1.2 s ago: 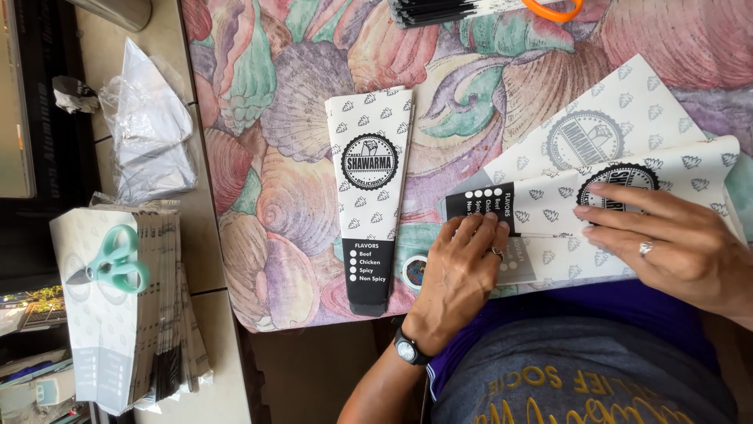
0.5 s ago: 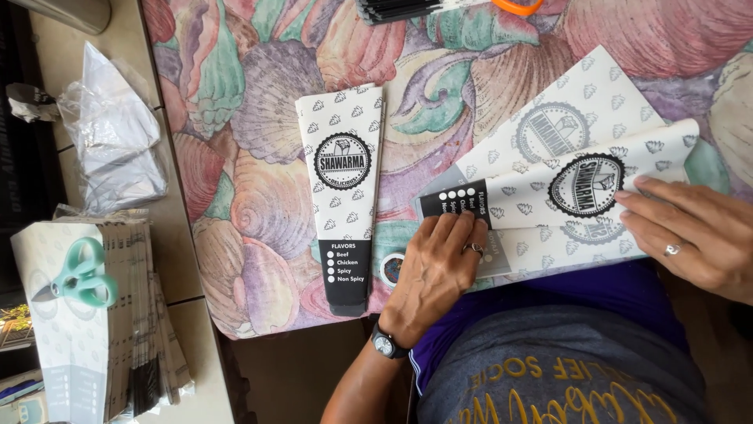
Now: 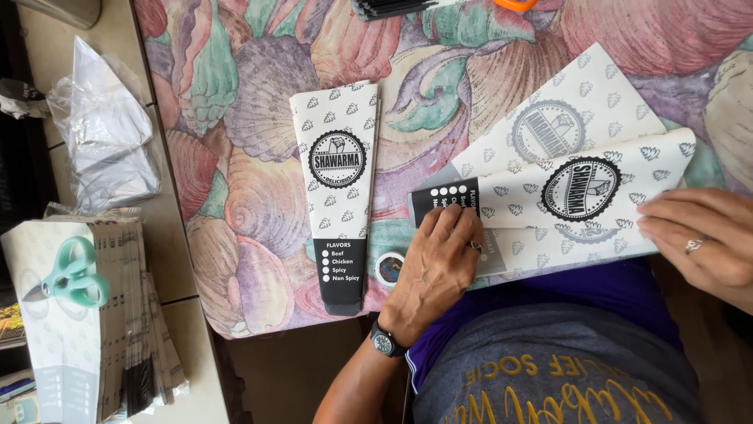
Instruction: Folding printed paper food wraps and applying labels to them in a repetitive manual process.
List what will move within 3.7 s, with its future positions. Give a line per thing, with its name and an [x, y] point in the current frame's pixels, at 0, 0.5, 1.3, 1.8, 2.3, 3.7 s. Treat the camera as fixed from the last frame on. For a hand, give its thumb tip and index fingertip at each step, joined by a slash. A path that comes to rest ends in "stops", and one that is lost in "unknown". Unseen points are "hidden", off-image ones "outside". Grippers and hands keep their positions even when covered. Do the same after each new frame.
printed shawarma paper wrap: [565, 192] [567, 190] [564, 192] [561, 192] [541, 193] [571, 190]
small round white and dark blue container: [389, 269] [389, 269] [389, 269] [436, 231] [483, 192] hidden
left hand: [465, 236]/[467, 241] [470, 233]/[480, 234] [584, 310]/[545, 218] [530, 209]/[507, 185] [568, 272]/[546, 224] [582, 286]/[554, 216]

